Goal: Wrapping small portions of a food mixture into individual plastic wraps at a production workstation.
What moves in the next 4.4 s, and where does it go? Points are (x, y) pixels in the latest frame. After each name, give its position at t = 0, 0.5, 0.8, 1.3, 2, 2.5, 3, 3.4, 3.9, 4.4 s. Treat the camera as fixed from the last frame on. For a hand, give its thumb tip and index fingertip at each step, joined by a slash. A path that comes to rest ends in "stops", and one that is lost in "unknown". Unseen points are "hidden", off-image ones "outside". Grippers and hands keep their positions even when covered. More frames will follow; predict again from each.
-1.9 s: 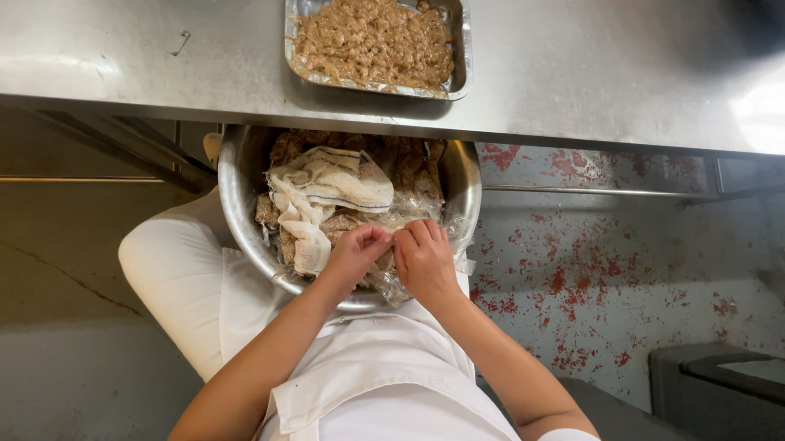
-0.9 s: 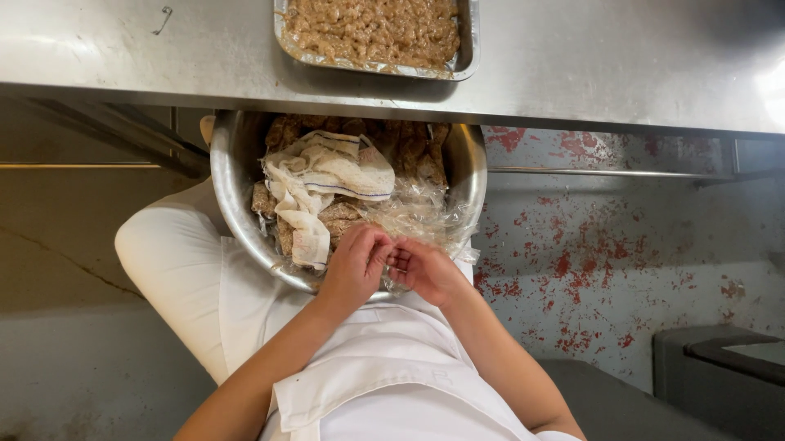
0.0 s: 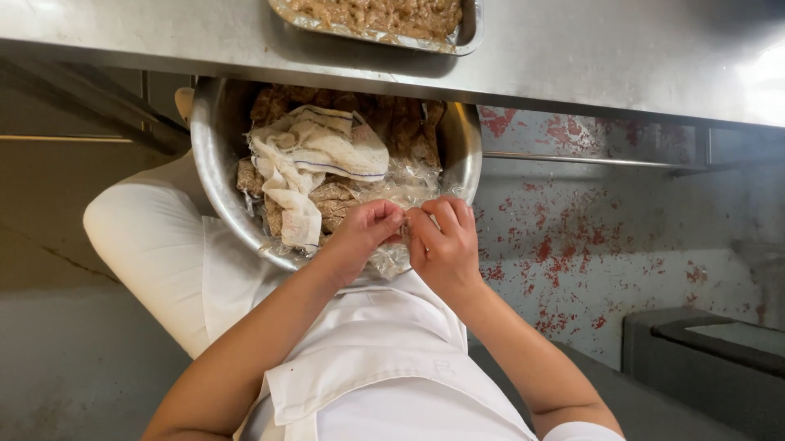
plastic-wrapped food portion: (404, 235) (393, 261) (384, 254) (388, 247) (387, 246) (402, 240) (379, 249) stops
left hand: (405, 215)/(405, 221) (400, 240)/(393, 241) (388, 228)/(384, 235) (386, 233)/(387, 235) (380, 231)/(382, 228) (398, 238)/(394, 237) (389, 220)/(385, 227) (395, 240)/(389, 229) (380, 233)/(381, 232) (384, 252)/(383, 231)
right hand: (419, 218)/(411, 219) (397, 239)/(396, 235) (391, 230)/(388, 229) (389, 238)/(391, 233) (391, 237)/(392, 233) (402, 229)/(406, 240) (398, 223)/(393, 225) (389, 228)/(392, 230) (384, 234)/(383, 234) (381, 232)/(387, 227)

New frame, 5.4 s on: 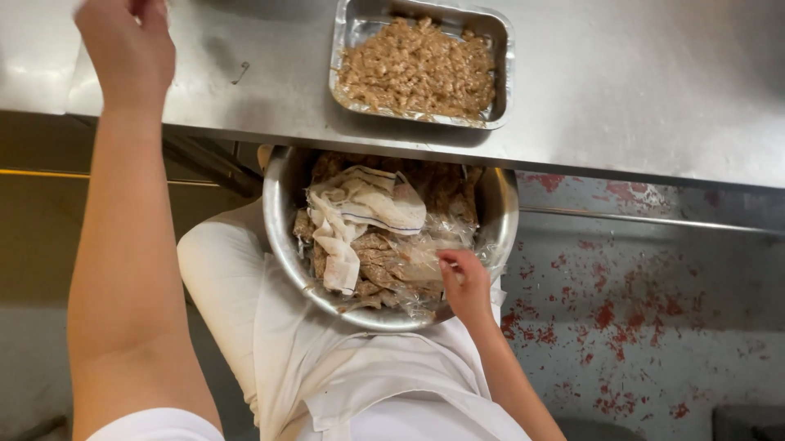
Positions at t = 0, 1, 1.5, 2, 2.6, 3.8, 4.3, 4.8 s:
plastic-wrapped food portion: hidden hidden (423, 295) (426, 273) (589, 296) (414, 266) (407, 229) (411, 250)
metal safety pin: (240, 72) (240, 72) (240, 72) (240, 72) (240, 72) (234, 83) (247, 82) (261, 82)
right hand: (441, 263)/(439, 253) (433, 241)/(420, 246) (430, 268)/(421, 276) (425, 259)/(423, 270) (597, 277)/(577, 280) (434, 249)/(429, 251) (433, 219)/(430, 220) (435, 232)/(430, 235)

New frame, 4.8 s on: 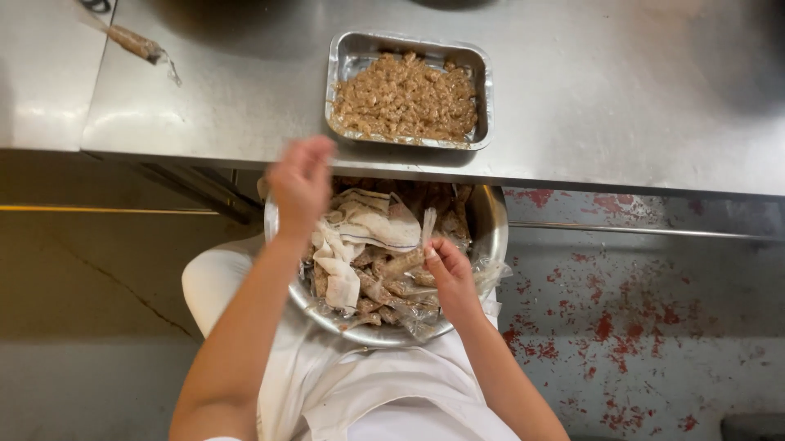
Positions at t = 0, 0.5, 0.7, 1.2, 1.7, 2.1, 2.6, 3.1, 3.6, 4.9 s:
plastic-wrapped food portion: (406, 263) (415, 279) (410, 284) (404, 287) (417, 271) (392, 269) hidden hidden hidden hidden
plastic-wrapped food portion: hidden hidden hidden hidden hidden hidden hidden (465, 261) (435, 288) (438, 252)
white cloth with blue stripe: (357, 233) (357, 233) (357, 233) (357, 233) (363, 226) (378, 238) (364, 239) stops
metal safety pin: (264, 111) (284, 111) stops
left hand: (335, 159)/(342, 153) (414, 264)/(413, 262) (407, 274)/(403, 274) (402, 281)/(400, 280) (388, 242)/(386, 235) (380, 232)/(381, 242) (380, 193)/(387, 164) (463, 267)/(461, 270) (407, 200)/(416, 210) (433, 249)/(437, 268)
right hand: (428, 245)/(423, 248) (416, 262)/(412, 262) (413, 272)/(415, 263) (407, 283)/(407, 278) (422, 257)/(412, 258) (393, 263)/(388, 261) (460, 248)/(469, 235) (474, 248)/(461, 232) (440, 265)/(433, 276) (432, 241)/(429, 237)

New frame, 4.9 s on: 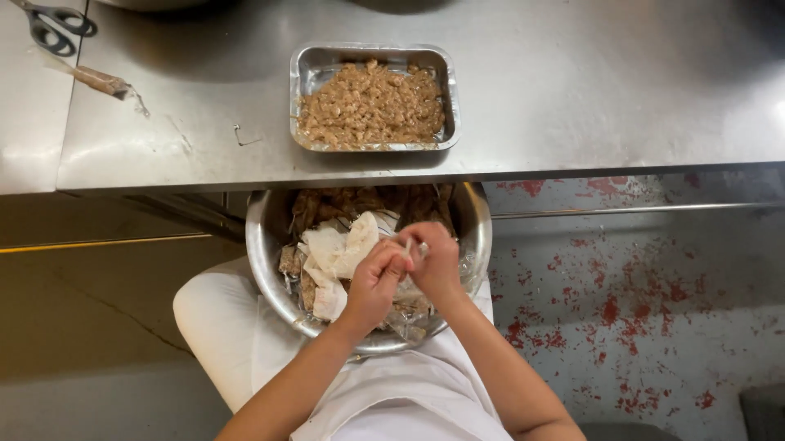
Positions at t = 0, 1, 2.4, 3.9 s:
plastic-wrapped food portion: (411, 255) (378, 239) hidden (392, 249)
left hand: (404, 252)/(411, 270) (313, 213)/(325, 202) unknown
right hand: (404, 244)/(403, 240) (400, 229)/(398, 231) (408, 270)/(408, 268) (401, 251)/(398, 243)

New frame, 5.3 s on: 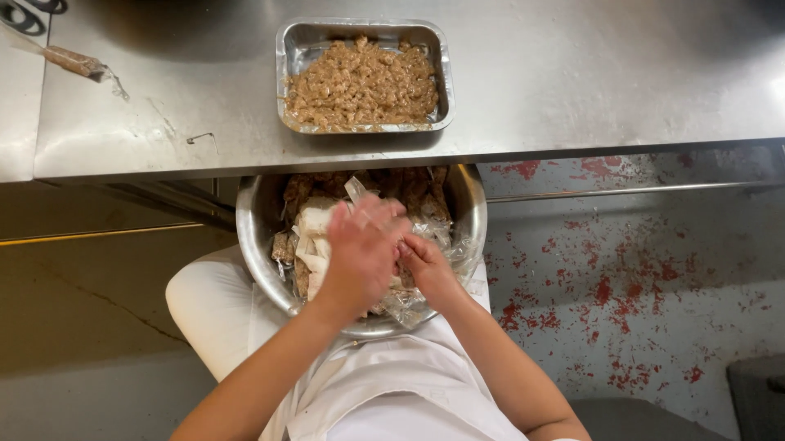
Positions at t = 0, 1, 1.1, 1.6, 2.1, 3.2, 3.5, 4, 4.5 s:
plastic-wrapped food portion: (396, 262) (435, 230) (393, 227) (369, 260) (380, 264) (378, 266) (380, 263) (369, 252) hidden
white cloth with blue stripe: (319, 239) (319, 239) (319, 239) (319, 239) (319, 239) (319, 239) (339, 233) (340, 231) (322, 224)
left hand: (377, 227)/(389, 207) (343, 198)/(330, 157) (377, 225)/(360, 195) (355, 226)/(365, 247) (377, 254)/(376, 253) (371, 256)/(373, 255) (331, 236)/(332, 230) (332, 220)/(329, 213) (301, 130)/(275, 77)
right hand: (399, 242)/(391, 251) (431, 229)/(433, 234) (398, 229)/(397, 233) (381, 232)/(377, 238) (382, 252)/(378, 254) (376, 256)/(368, 257) (383, 245)/(374, 249) (367, 249)/(360, 256) (451, 252)/(448, 261)

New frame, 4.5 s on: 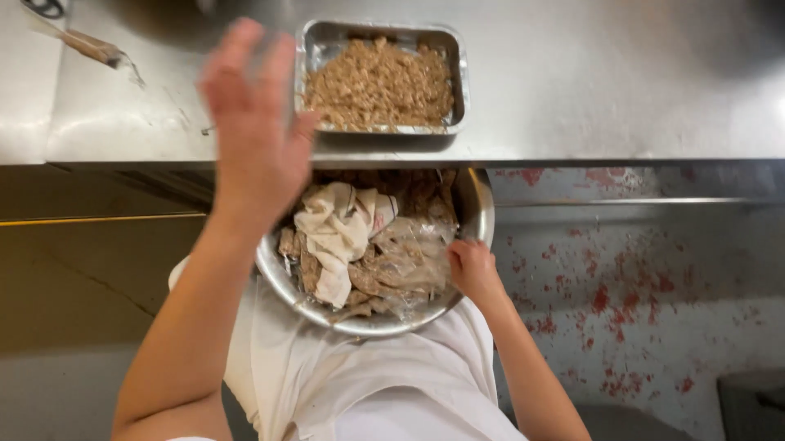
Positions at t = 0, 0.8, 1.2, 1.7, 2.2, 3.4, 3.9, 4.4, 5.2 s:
plastic-wrapped food portion: hidden (407, 279) (403, 275) (498, 261) (446, 258) (401, 261) (396, 277) (406, 261) (385, 248)
white cloth with blue stripe: (337, 233) (337, 233) (337, 233) (337, 233) (337, 233) (337, 233) (337, 233) (337, 233) (356, 235)
left hand: (322, 128)/(301, 73) (379, 193)/(386, 202) (396, 256)/(406, 240) (348, 141)/(361, 108) (381, 162)/(417, 111) (397, 250)/(397, 244) (391, 267)/(392, 260) (401, 225)/(401, 221) (351, 232)/(344, 200)
right hand: (458, 255)/(454, 264) (414, 256)/(404, 262) (401, 251)/(395, 256) (503, 251)/(488, 260) (447, 248)/(437, 256) (399, 249)/(399, 243) (393, 264)/(398, 252) (410, 245)/(400, 244) (386, 234)/(377, 230)

